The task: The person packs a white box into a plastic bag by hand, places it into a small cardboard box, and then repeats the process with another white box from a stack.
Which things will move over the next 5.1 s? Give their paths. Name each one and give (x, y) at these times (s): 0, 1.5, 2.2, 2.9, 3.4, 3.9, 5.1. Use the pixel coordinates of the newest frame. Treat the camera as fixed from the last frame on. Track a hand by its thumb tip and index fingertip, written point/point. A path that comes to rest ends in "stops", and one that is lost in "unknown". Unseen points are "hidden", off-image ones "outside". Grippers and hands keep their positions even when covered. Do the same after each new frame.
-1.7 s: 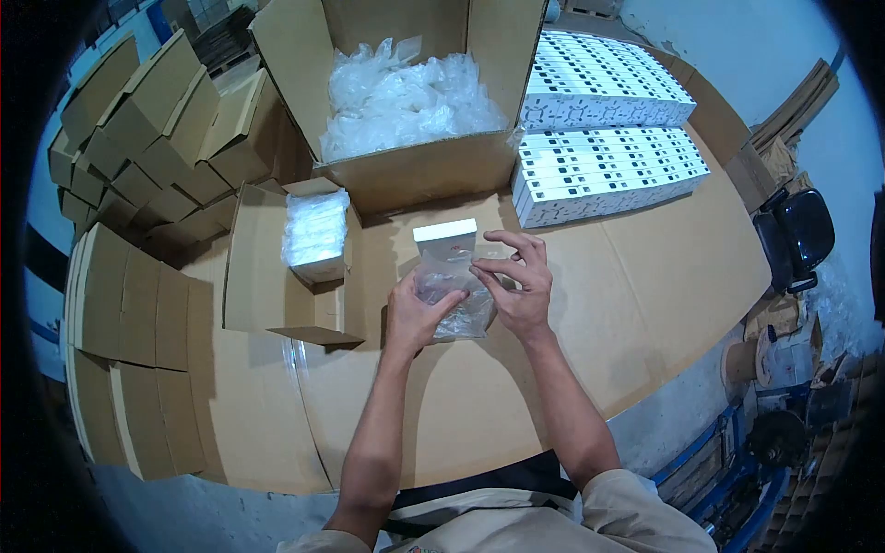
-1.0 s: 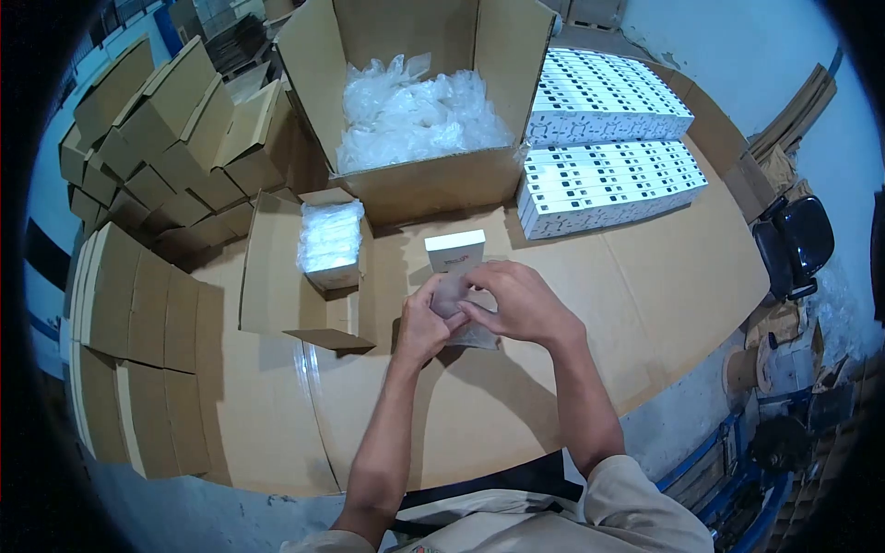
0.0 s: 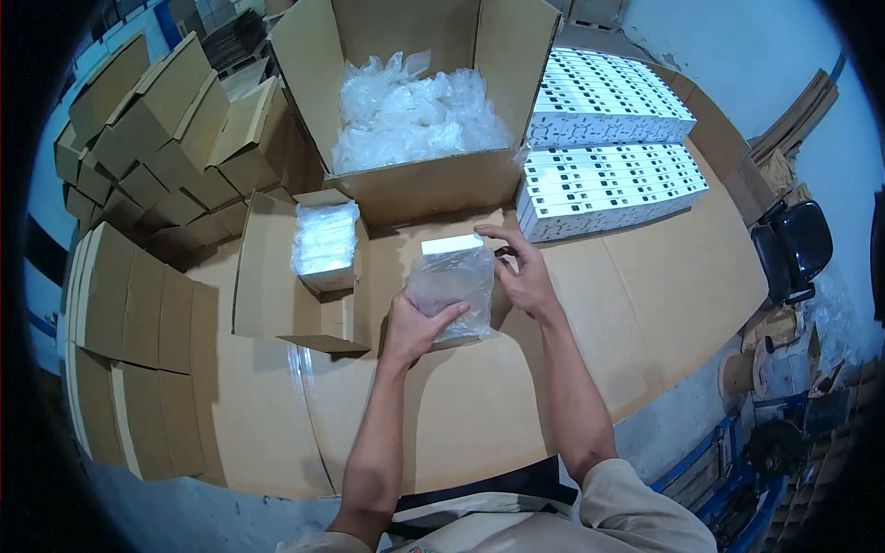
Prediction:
small white box with logo: (454, 252) (473, 229) (467, 253) (466, 264) (455, 256) (455, 281) (454, 281)
left hand: (466, 308)/(452, 289) (469, 312)/(450, 287) (468, 311)/(448, 283) (444, 279)/(444, 276) (416, 268)/(431, 268) (412, 266)/(430, 265) (411, 264)/(433, 257)
right hand: (489, 257)/(484, 231) (507, 240)/(520, 232) (501, 250)/(514, 236) (490, 256)/(494, 235) (471, 282)/(479, 226) (474, 274)/(476, 253) (468, 271)/(471, 237)

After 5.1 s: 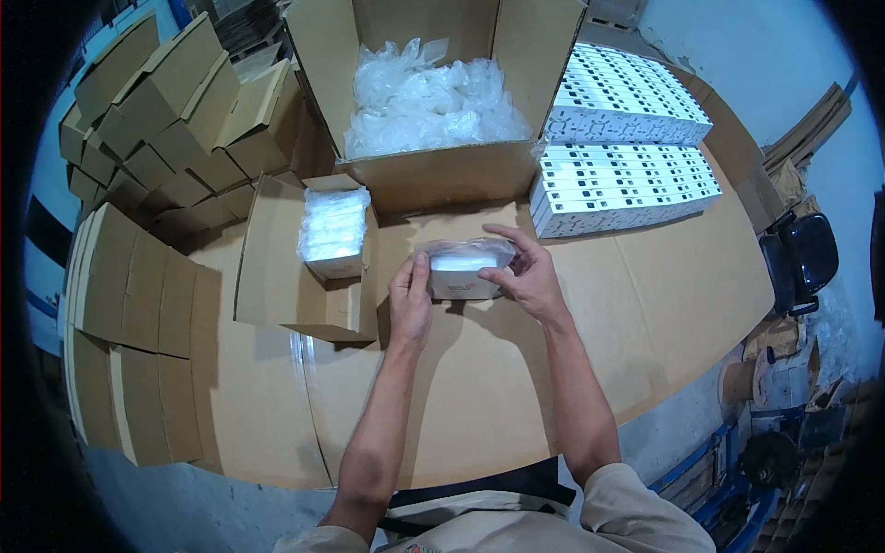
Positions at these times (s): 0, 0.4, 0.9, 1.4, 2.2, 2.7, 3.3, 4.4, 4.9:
small white box with logo: (465, 274) (467, 281) (469, 281) (465, 278) (478, 274) (474, 275) (471, 275) (320, 258) (320, 265)
clear plastic bag: (465, 270) (467, 277) (468, 275) (464, 272) (477, 272) (474, 274) (471, 274) (318, 257) (318, 262)
left hand: (422, 254)/(444, 249) (454, 274)/(451, 266) (446, 268)/(433, 276) (444, 259)/(431, 258) (462, 280)/(460, 262) (458, 280)/(452, 258) (459, 290)/(434, 252) (439, 405)/(419, 365) (436, 401)/(418, 363)
right hand: (480, 265)/(484, 229) (481, 278)/(481, 270) (485, 268)/(505, 274) (488, 282)/(478, 260) (486, 282)/(483, 260) (493, 280)/(489, 258) (494, 277)/(493, 243) (367, 261)/(348, 244) (356, 272)/(339, 258)

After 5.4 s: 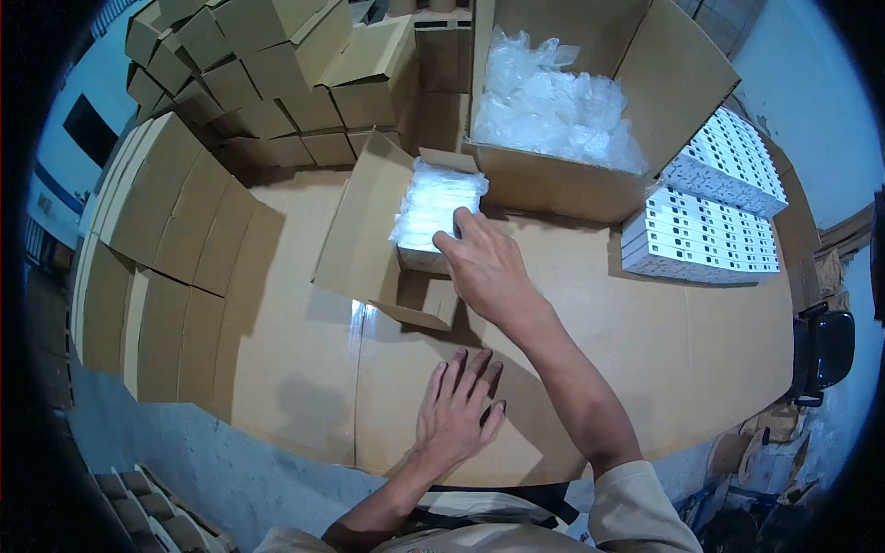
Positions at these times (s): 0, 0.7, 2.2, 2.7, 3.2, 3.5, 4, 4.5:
small white box with logo: hidden hidden (681, 176) (688, 205) (613, 258) (563, 261) (563, 253) (562, 264)
left hand: (500, 407)/(495, 365) (550, 327)/(543, 284) (562, 286)/(559, 249) (560, 288)/(560, 252) (546, 265)/(550, 258) (534, 253)/(533, 248) (537, 270)/(531, 240) (532, 275)/(533, 253)
right hand: (451, 254)/(449, 244) (564, 272)/(565, 235) (688, 193)/(694, 171) (697, 228)/(707, 204) (622, 281)/(633, 255) (577, 288)/(581, 264) (576, 279)/(592, 265) (578, 285)/(594, 264)

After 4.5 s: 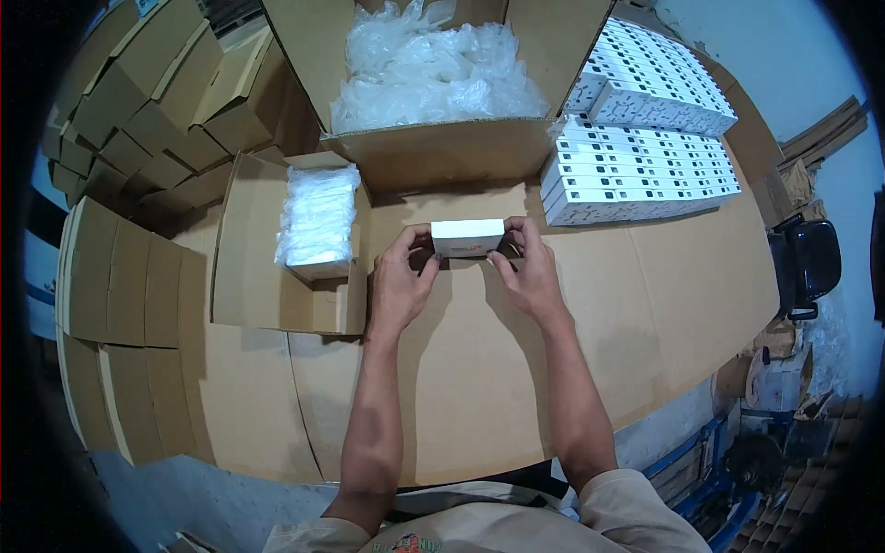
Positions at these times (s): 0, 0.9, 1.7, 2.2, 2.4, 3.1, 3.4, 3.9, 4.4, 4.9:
clear plastic bag: hidden hidden (452, 41) (455, 40) (449, 37) (427, 41) (448, 217) (476, 295) (475, 296) (484, 300)
left hand: (436, 256)/(432, 232) (474, 99)/(454, 82) (463, 51)/(440, 57) (474, 53)/(443, 57) (464, 27)/(447, 38) (400, 24)/(417, 34) (409, 197)/(421, 200) (449, 274)/(455, 274) (461, 279)/(456, 279) (453, 281)/(454, 286)
right hand: (491, 255)/(505, 228) (522, 254)/(518, 226) (519, 256)/(515, 228) (519, 254)/(516, 228) (517, 255)/(515, 229) (526, 265)/(528, 242) (538, 268)/(534, 261) (482, 311)/(484, 298) (518, 280)/(510, 290) (537, 262)/(529, 267)

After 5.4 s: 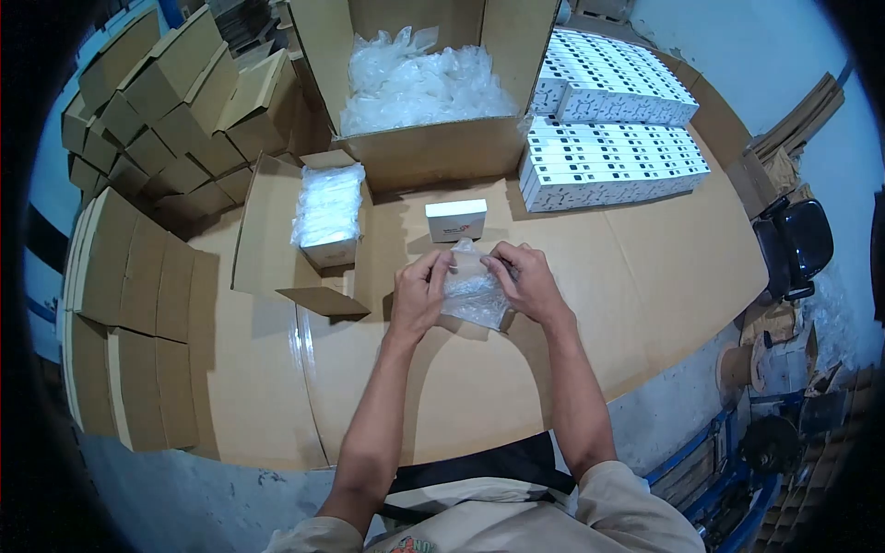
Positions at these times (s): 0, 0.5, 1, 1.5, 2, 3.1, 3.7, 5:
clear plastic bag: (472, 288) (473, 259) (489, 245) (465, 267) (457, 279) (463, 272) (464, 280) (465, 270)
left hand: (448, 254)/(447, 265) (442, 254)/(434, 244) (468, 269)/(459, 265) (443, 245)/(441, 242) (416, 240)/(420, 249) (467, 264)/(441, 238) (476, 271)/(451, 245) (473, 292)/(462, 267)
right hand: (485, 262)/(491, 266) (502, 234)/(503, 245) (530, 221)/(525, 231) (500, 236)/(500, 238) (471, 246)/(470, 258) (508, 230)/(501, 243) (485, 251)/(488, 241) (480, 228)/(476, 216)

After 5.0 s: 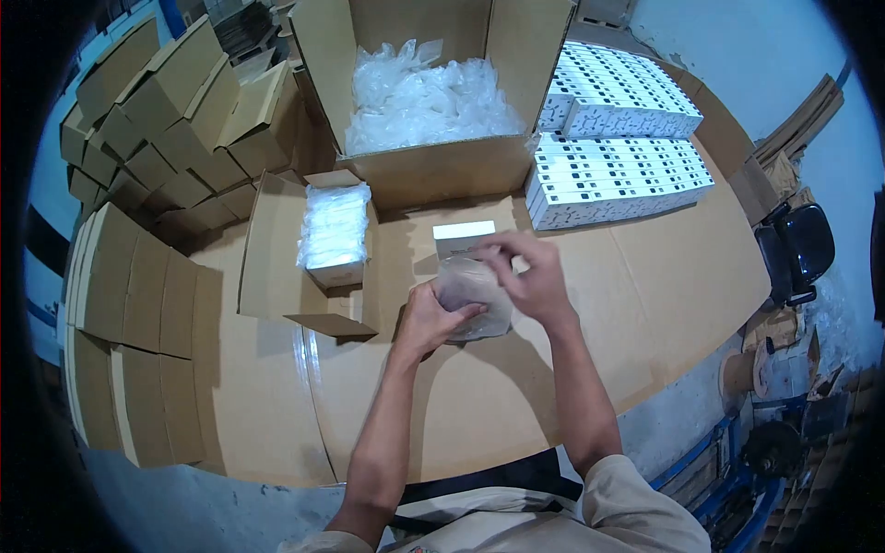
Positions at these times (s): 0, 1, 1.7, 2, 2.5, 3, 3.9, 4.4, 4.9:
small white box with logo: (465, 238) (480, 212) (477, 225) (475, 238) (476, 252) (464, 255) (464, 271) stops
clear plastic bag: (473, 293) (469, 291) (469, 294) (468, 294) (469, 298) (462, 295) (465, 281) (464, 272) (464, 268)
left hand: (481, 313)/(469, 288) (476, 301)/(462, 290) (477, 302)/(463, 286) (477, 305)/(463, 285) (477, 301)/(459, 277) (440, 261)/(445, 262) (420, 252)/(437, 249) (419, 251)/(443, 247) (445, 260)/(446, 242)
right hand: (489, 253)/(485, 240) (508, 230)/(518, 211) (511, 237)/(522, 230) (513, 239)/(521, 230) (506, 243)/(512, 231) (493, 251)/(496, 231) (484, 265)/(487, 244) (490, 259)/(492, 249) (485, 260)/(484, 226)

